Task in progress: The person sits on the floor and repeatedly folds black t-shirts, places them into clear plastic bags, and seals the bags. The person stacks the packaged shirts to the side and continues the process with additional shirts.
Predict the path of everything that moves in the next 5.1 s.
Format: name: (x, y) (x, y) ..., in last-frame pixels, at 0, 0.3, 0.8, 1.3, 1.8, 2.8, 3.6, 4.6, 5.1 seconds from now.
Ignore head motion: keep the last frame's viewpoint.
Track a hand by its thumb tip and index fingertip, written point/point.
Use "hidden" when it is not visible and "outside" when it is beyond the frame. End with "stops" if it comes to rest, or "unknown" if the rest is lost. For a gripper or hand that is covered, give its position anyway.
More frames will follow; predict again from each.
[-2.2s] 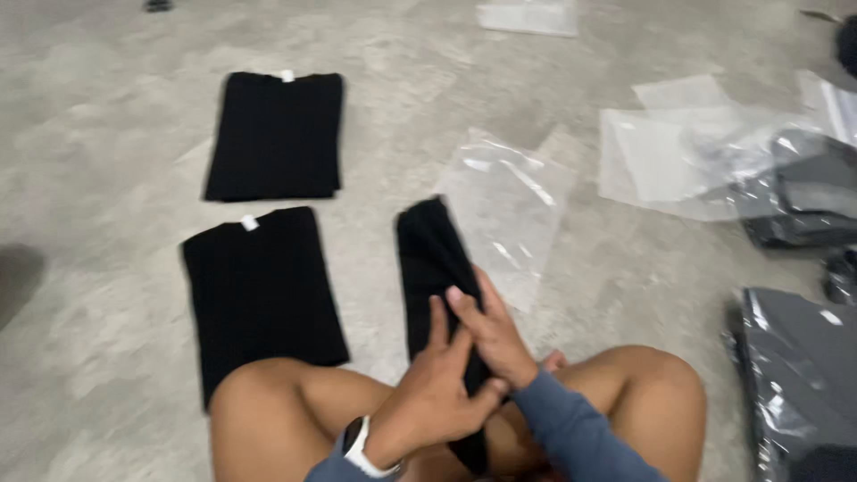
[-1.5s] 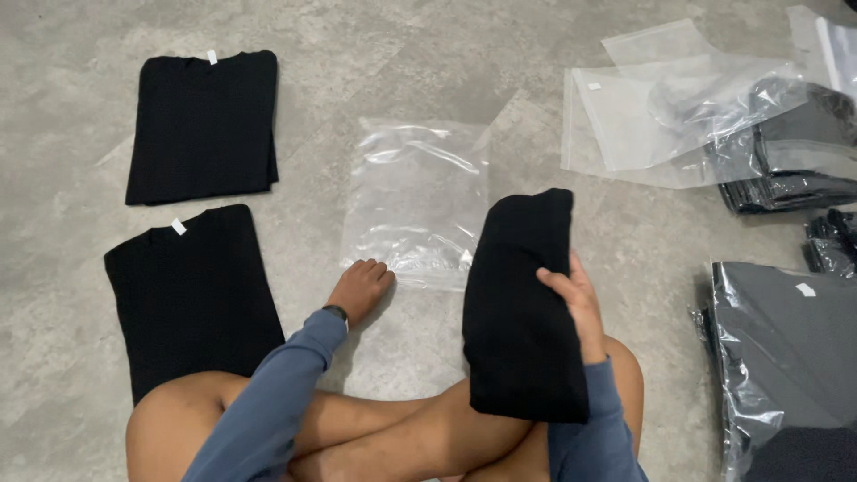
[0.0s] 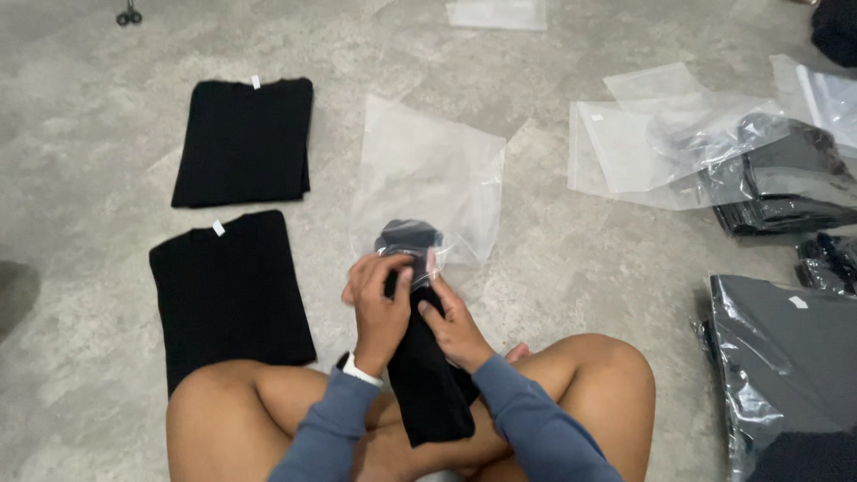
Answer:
black t-shirt: (422, 335) (431, 333) (464, 313) (444, 289) (441, 281) (433, 277) (438, 257) (432, 251) (439, 245)
clear plastic bag: (428, 187) (417, 225) (445, 246) (448, 253) (445, 246) (443, 250) (444, 220) stops
left hand: (411, 267)/(401, 255) (417, 269)/(378, 264) (438, 317)/(428, 284) (404, 317)/(394, 294) (455, 368)/(459, 333) (447, 287)/(441, 262) (481, 210)/(464, 190) (446, 187)/(414, 174) (464, 198)/(432, 164)
right hand: (419, 300)/(420, 253) (429, 296)/(467, 243) (469, 272)/(450, 267) (457, 246)/(496, 226) (460, 283)/(475, 273) (427, 329)/(413, 299) (421, 301)/(407, 272) (421, 294)/(406, 259) (424, 299)/(410, 269)

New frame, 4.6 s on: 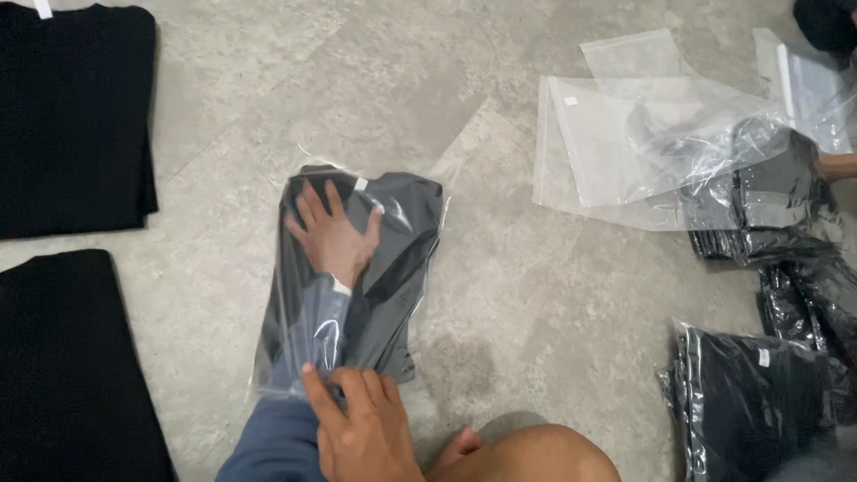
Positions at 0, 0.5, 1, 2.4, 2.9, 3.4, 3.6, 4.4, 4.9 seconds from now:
black t-shirt: (359, 274) (369, 271) (366, 256) (365, 284) stops
clear plastic bag: (356, 274) (365, 276) (361, 273) (372, 272) (371, 290) (371, 285) (368, 285) (372, 290) (350, 314)
left hand: (374, 207)/(327, 182) (399, 227)/(352, 175) (413, 294)/(386, 243) (401, 388)/(406, 344) (366, 458)/(359, 413) (332, 433)/(310, 383) (331, 433)/(310, 383) (301, 407)/(282, 409) (278, 426)/(246, 398)
right hand: (330, 416)/(304, 369) (336, 415)/(313, 372) (328, 415)/(314, 365) (444, 316)/(454, 318) (448, 356)/(455, 344) (391, 431)/(384, 379) (440, 434)/(449, 369) (478, 364)/(492, 360) (458, 347)/(473, 335)

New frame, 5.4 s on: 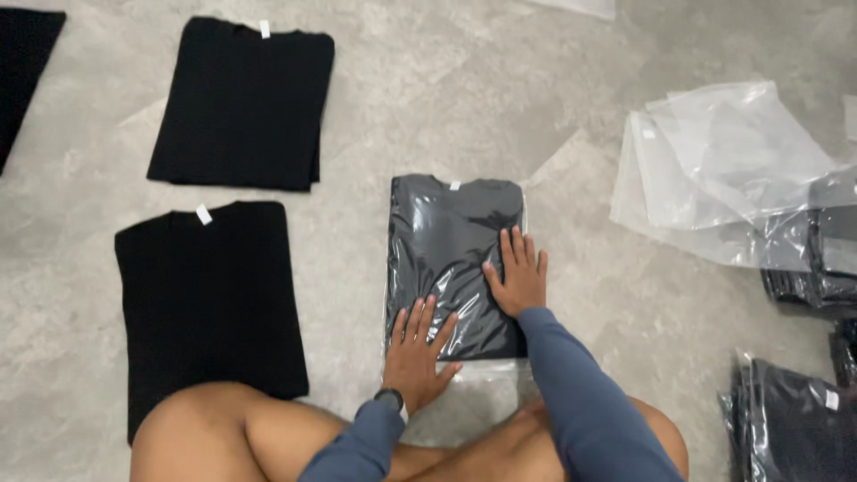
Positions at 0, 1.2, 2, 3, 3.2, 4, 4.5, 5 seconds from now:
black t-shirt: (455, 265) (567, 274) outside stops
clear plastic bag: (455, 274) (574, 279) outside stops
black t-shirt: (209, 301) (209, 301) (209, 301) (209, 301) (209, 301) (241, 295) (249, 288) (504, 351)
clear plastic bag: hidden hidden hidden (674, 227) (607, 258) (445, 285) stops
left hand: (461, 364)/(457, 314) (527, 303)/(519, 302) outside (443, 382)/(416, 317) (437, 375)/(415, 314) (198, 357)/(163, 352) (220, 314)/(202, 264) (527, 431)/(529, 349)
right hand: (486, 266)/(503, 231) (670, 287)/(662, 281) outside (541, 235)/(556, 234) (488, 286)/(496, 255) (302, 298)/(335, 284) (280, 272)/(276, 244) (534, 306)/(506, 294)

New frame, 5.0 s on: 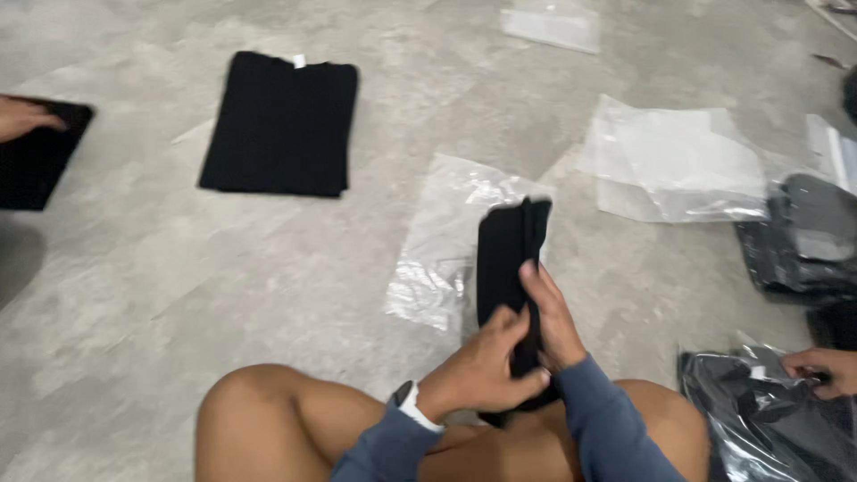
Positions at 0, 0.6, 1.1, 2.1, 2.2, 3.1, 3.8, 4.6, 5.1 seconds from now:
black t-shirt: (513, 305) (531, 348) (496, 376) (486, 379) (470, 376) (437, 339) (444, 281) stops
clear plastic bag: (455, 241) (476, 240) (467, 216) (441, 241) (435, 237) (468, 263) (456, 262) (456, 257) (459, 246)
left hand: (535, 365)/(534, 300) (440, 300)/(435, 299) (436, 254)/(432, 253) (428, 262)/(418, 263) (427, 271)/(417, 270) (430, 332)/(439, 322) (457, 380)/(449, 388) (457, 327)/(454, 281) (467, 271)/(445, 238)
right hand: (536, 269)/(511, 267) (539, 313)/(541, 285) (493, 344)/(482, 313) (474, 351)/(456, 325) (458, 346)/(441, 321) (448, 306)/(483, 275) (452, 326)/(484, 291) (459, 354)/(452, 330) (453, 315)/(441, 309)

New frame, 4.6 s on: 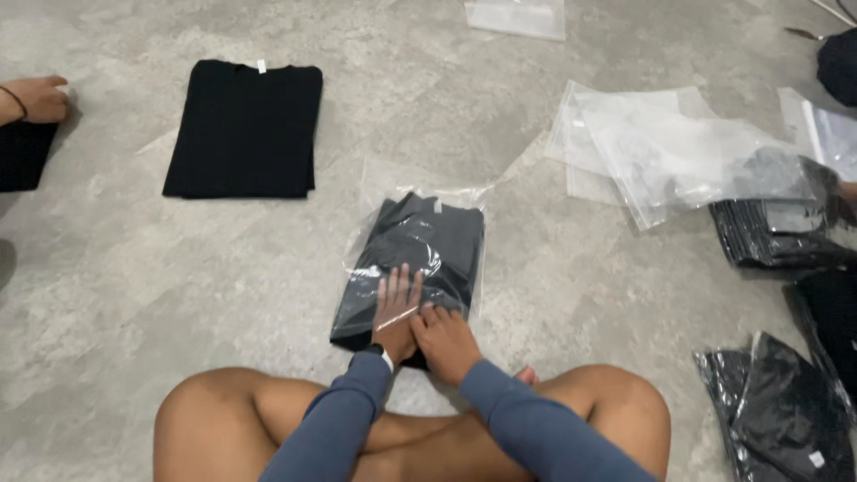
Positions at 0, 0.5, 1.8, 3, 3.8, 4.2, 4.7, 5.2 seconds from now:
black t-shirt: (412, 274) (411, 270) (412, 252) (423, 247) (423, 247) (423, 247) (417, 270) (414, 284)
clear plastic bag: (418, 248) (415, 241) (416, 246) (422, 250) (422, 254) (421, 253) (413, 275) (415, 287)
left hand: (427, 317)/(421, 272) (434, 261)/(410, 229) (434, 283)/(420, 250) (376, 360)/(367, 325) (385, 340)/(355, 314) (381, 344)/(358, 317) (394, 315)/(373, 300) (413, 224)/(402, 192)
right hand: (427, 344)/(419, 321) (412, 305)/(400, 300) (369, 327)/(371, 279) (431, 351)/(428, 343) (410, 352)/(408, 337) (458, 349)/(465, 350) (452, 282)/(461, 261) (433, 226)/(454, 202)

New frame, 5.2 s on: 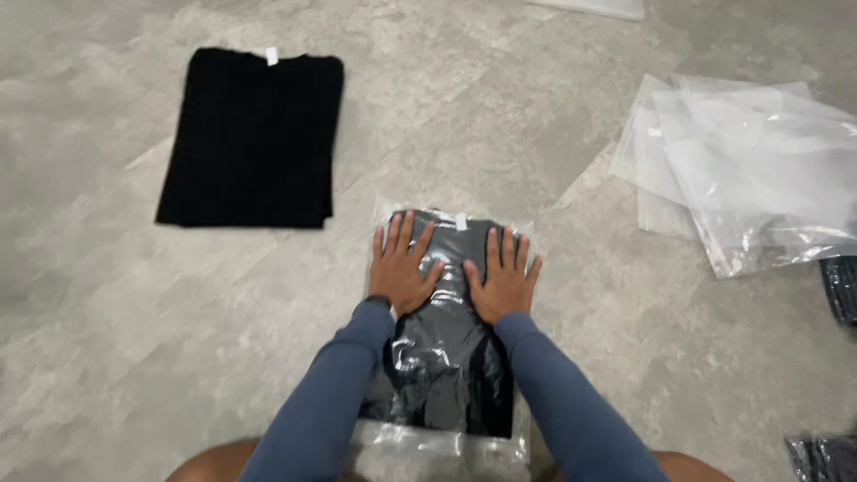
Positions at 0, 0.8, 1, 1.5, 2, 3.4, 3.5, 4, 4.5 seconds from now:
black t-shirt: (442, 321) (444, 297) (443, 298) (444, 304) (454, 229) outside stops
clear plastic bag: (445, 332) (445, 303) (444, 304) (444, 307) (459, 228) outside stops
clear plastic bag: hidden hidden hidden hidden hidden (824, 187) (824, 187) (834, 183) (544, 257)
left hand: (445, 263)/(433, 221) (389, 379)/(373, 384) (381, 366)/(371, 378) (371, 385)/(370, 389) (393, 208)/(383, 216) (506, 413)/(483, 370) (461, 405)/(422, 355) (470, 409)/(427, 349) (444, 387)/(428, 353)
right hand: (468, 261)/(493, 231) (497, 383)/(522, 382) (503, 396)/(517, 396) (506, 392)/(510, 382) (601, 189)/(597, 192) outside (777, 378)/(783, 375) (724, 247)/(728, 246) (538, 326)/(550, 312)

